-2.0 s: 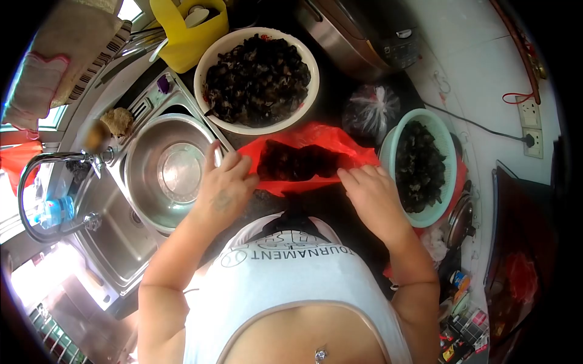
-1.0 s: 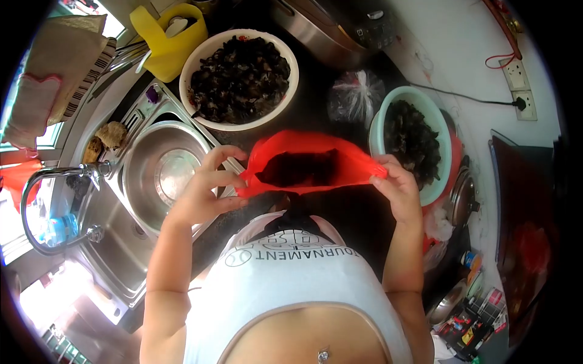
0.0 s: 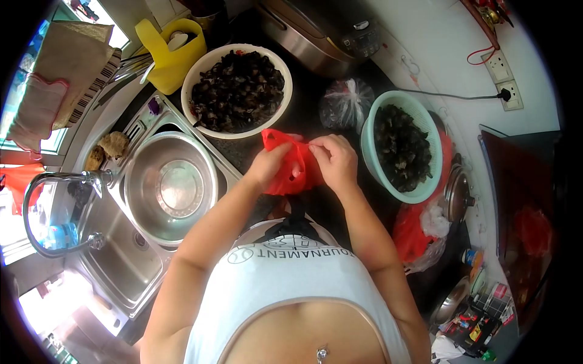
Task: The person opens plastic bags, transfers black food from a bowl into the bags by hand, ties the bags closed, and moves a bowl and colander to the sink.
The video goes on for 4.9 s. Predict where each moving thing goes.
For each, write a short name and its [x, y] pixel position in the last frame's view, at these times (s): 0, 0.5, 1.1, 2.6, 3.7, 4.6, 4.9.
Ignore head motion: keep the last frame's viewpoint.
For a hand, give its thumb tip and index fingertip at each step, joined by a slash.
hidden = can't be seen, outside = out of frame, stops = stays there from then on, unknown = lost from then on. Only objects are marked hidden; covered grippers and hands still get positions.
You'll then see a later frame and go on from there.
left hand: [289, 147]/[300, 143] [303, 169]/[307, 143] [284, 165]/[298, 152] [289, 170]/[286, 152] [264, 190]/[259, 170] [289, 165]/[290, 154] [294, 165]/[293, 151]
right hand: [315, 147]/[316, 141] [320, 153]/[315, 146] [313, 149]/[314, 143] [297, 167]/[299, 150] [320, 142]/[319, 136] [303, 165]/[306, 157] [301, 168]/[304, 156]

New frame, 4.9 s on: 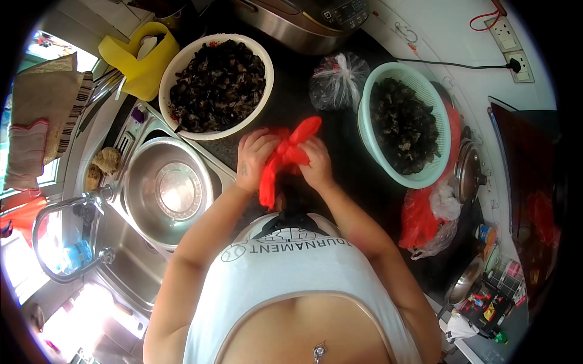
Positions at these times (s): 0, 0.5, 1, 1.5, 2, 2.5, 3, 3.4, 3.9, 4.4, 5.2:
red plastic bag with black food: [286, 157] [287, 158] [283, 156] [284, 156] [290, 162] [292, 164] [286, 159] [274, 155] [281, 155] [309, 125] [351, 61]
left hand: [284, 158]/[281, 143] [279, 158]/[279, 145] [269, 167]/[271, 150] [277, 157]/[275, 152] [287, 152]/[284, 146] [282, 157]/[289, 152] [272, 171]/[276, 163] [258, 159]/[255, 152] [269, 168]/[264, 159] [314, 129]/[307, 108] [366, 71]/[347, 40]
right hand: [294, 158]/[295, 145] [290, 156]/[292, 143] [298, 127]/[304, 131] [297, 139]/[293, 134] [296, 147]/[296, 141] [292, 147]/[282, 137] [298, 148]/[298, 141] [278, 160]/[279, 132] [293, 151]/[314, 126] [328, 138]/[334, 117] [387, 174]/[371, 174]

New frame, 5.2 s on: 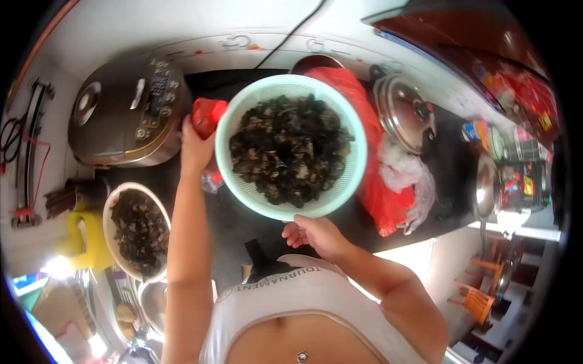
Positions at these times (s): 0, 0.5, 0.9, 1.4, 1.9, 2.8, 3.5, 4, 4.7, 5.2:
red plastic bag with black food: [209, 123] [207, 140] [203, 144] stops
empty red plastic bag: [353, 95] [354, 91] [385, 79] [238, 258] [218, 258] [205, 255] [214, 261] stops
handful of black food: hidden hidden hidden hidden hidden hidden [118, 223] [122, 225] [137, 231] [134, 234]
left hand: [220, 128]/[187, 113] [206, 159]/[191, 136] [187, 211]/[175, 194] [164, 263]/[151, 240] [175, 287]/[160, 277] [217, 279]/[211, 270] [132, 233]/[116, 231] [138, 237]/[120, 229] [151, 250]/[118, 219] [144, 250]/[115, 218]
right hand: [297, 218]/[285, 227] [369, 115]/[373, 109] [438, 43]/[436, 44] [248, 183]/[246, 163] [250, 263]/[236, 257] [208, 269]/[206, 259] [119, 229]/[115, 206] [131, 235]/[119, 208] [154, 235]/[125, 217] [154, 236]/[123, 215]

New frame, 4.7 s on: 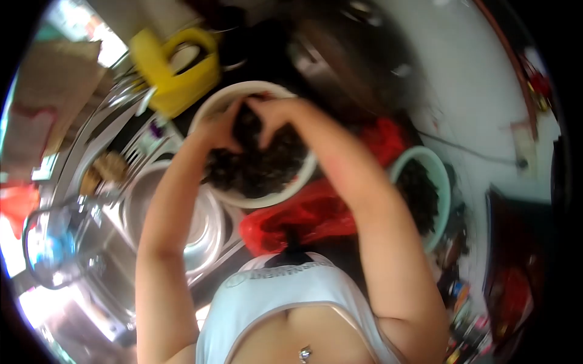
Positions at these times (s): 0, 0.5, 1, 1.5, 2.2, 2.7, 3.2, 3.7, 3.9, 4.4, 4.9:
stainless steel bowl: [182, 218] [182, 218] [182, 218] [182, 218] [182, 218] [182, 218] [174, 217] [167, 213] [164, 236] [128, 261] [154, 257]
mint green colander of black food: [422, 196] [422, 196] [422, 196] [422, 196] [422, 196] [422, 196] [422, 196] [422, 196] [415, 199] [415, 198] [421, 216]
handful of black food: [247, 124] [243, 122] [241, 120] [238, 108] hidden hidden hidden hidden hidden hidden hidden
left hand: [236, 151]/[239, 94] [234, 145]/[241, 90] [237, 144]/[240, 103] [239, 143]/[239, 88] [239, 159]/[246, 113] [237, 152]/[239, 124] [152, 251]/[136, 256] [140, 249]/[136, 245] [131, 268]/[124, 257] [145, 299]/[147, 302] [140, 288]/[141, 291]
right hand: [268, 147]/[245, 99] [262, 147]/[248, 97] [247, 144]/[242, 106] [240, 131]/[233, 92] [248, 148]/[247, 113] [331, 187]/[339, 162] [442, 238]/[439, 233] [459, 221]/[463, 218] [439, 225]/[437, 223] [427, 227]/[426, 218] [437, 240]/[441, 228]

